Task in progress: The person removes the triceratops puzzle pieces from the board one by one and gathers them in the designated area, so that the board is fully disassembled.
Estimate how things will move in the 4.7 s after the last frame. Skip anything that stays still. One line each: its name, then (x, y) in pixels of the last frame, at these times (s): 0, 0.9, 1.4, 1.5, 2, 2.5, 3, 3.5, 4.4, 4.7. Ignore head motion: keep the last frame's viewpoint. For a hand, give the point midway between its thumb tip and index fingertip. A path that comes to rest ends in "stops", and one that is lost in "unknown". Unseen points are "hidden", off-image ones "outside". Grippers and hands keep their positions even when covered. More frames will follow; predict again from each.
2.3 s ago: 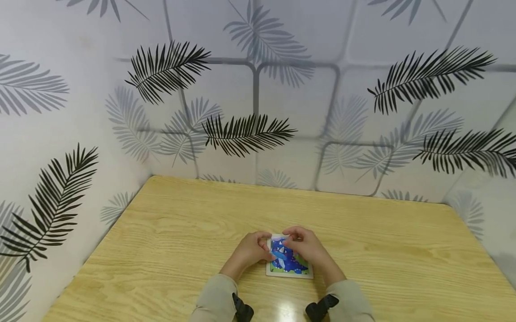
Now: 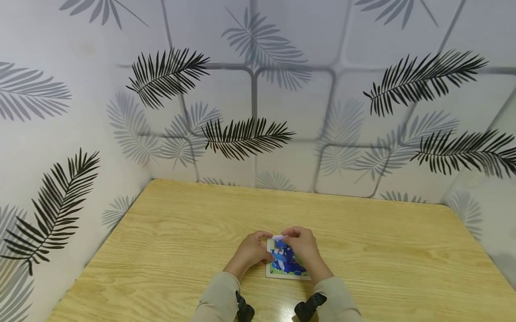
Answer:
purple and blue corner puzzle piece: (279, 242) (326, 242) (327, 247) stops
right hand: (283, 231) (324, 231) (328, 235) (328, 235) (323, 231) (291, 232) (285, 236) stops

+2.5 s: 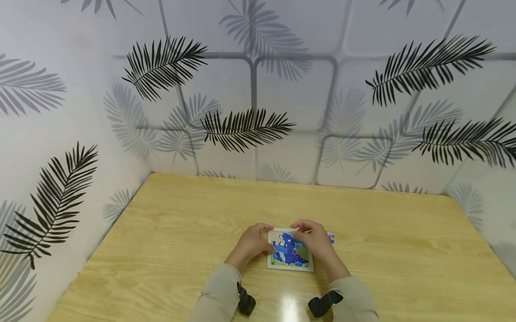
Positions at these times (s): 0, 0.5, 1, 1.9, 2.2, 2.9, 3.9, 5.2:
blue dinosaur head puzzle piece: (287, 237) (288, 236) (289, 235) (288, 235) (288, 235) (287, 235) (329, 236) (345, 241)
right hand: (291, 224) (286, 228) (284, 232) (285, 228) (285, 229) (289, 224) (328, 223) (344, 227)

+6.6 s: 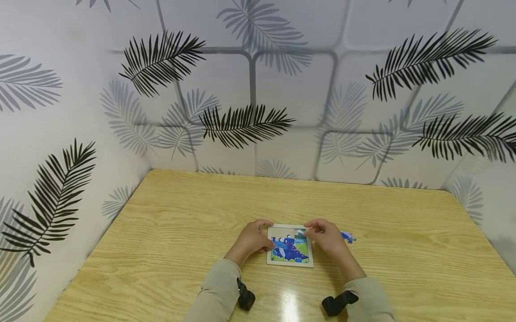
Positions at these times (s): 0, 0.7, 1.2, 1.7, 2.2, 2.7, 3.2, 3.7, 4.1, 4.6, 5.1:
green landscape corner puzzle piece: (300, 233) (300, 235) (300, 235) (300, 234) (300, 233) (301, 233) (324, 227) (351, 231) (363, 238) stops
right hand: (303, 223) (299, 227) (298, 228) (298, 228) (299, 227) (302, 223) (323, 218) (348, 222) (360, 227) stops

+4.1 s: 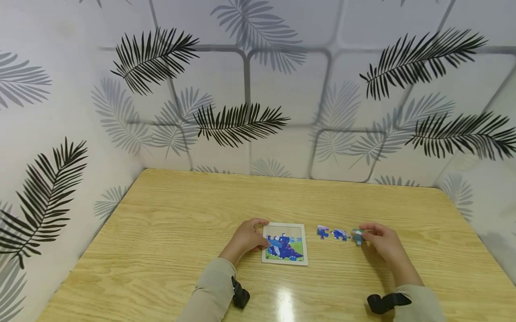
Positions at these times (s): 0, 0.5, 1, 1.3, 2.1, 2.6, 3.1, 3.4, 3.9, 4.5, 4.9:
light blue edge puzzle piece: (273, 242) (273, 242) (273, 242) (273, 242) (273, 242) (273, 242) (272, 243) (271, 242) (271, 242) (274, 239) (288, 237)
right hand: (354, 225) (356, 225) (353, 224) (341, 220) (292, 223) (278, 230) (275, 233) (274, 234) (276, 232) (278, 229) (292, 227)

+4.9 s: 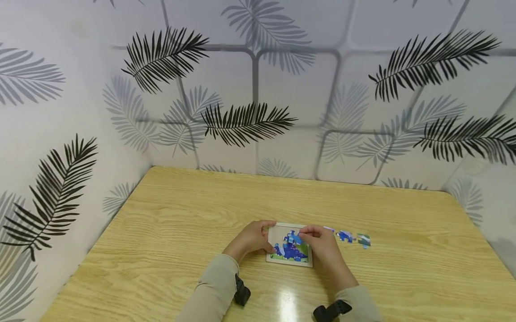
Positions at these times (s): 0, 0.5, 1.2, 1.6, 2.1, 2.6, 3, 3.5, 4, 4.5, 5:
light blue edge puzzle piece: (293, 238) (323, 245) (336, 252) stops
right hand: (298, 228) (323, 234) (335, 240) (337, 239) (329, 233) (301, 231) (289, 231) (287, 234) (287, 234) (288, 231) (289, 228)

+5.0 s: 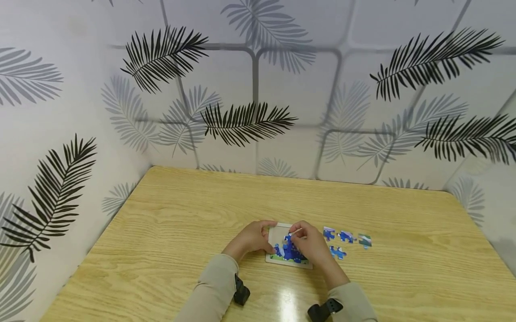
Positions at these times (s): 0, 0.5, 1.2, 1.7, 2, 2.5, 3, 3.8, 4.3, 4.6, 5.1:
dark blue dinosaur body puzzle piece: (290, 239) (297, 242) (339, 247) (357, 254) (358, 257) stops
left hand: (277, 231) (277, 231) (277, 231) (277, 231) (277, 231) (277, 231) (277, 231) (277, 231) (277, 231) (280, 229) (296, 238)
right hand: (290, 229) (297, 228) (335, 233) (351, 238) (352, 241) (358, 240) (351, 236) (302, 234) (300, 237) stops

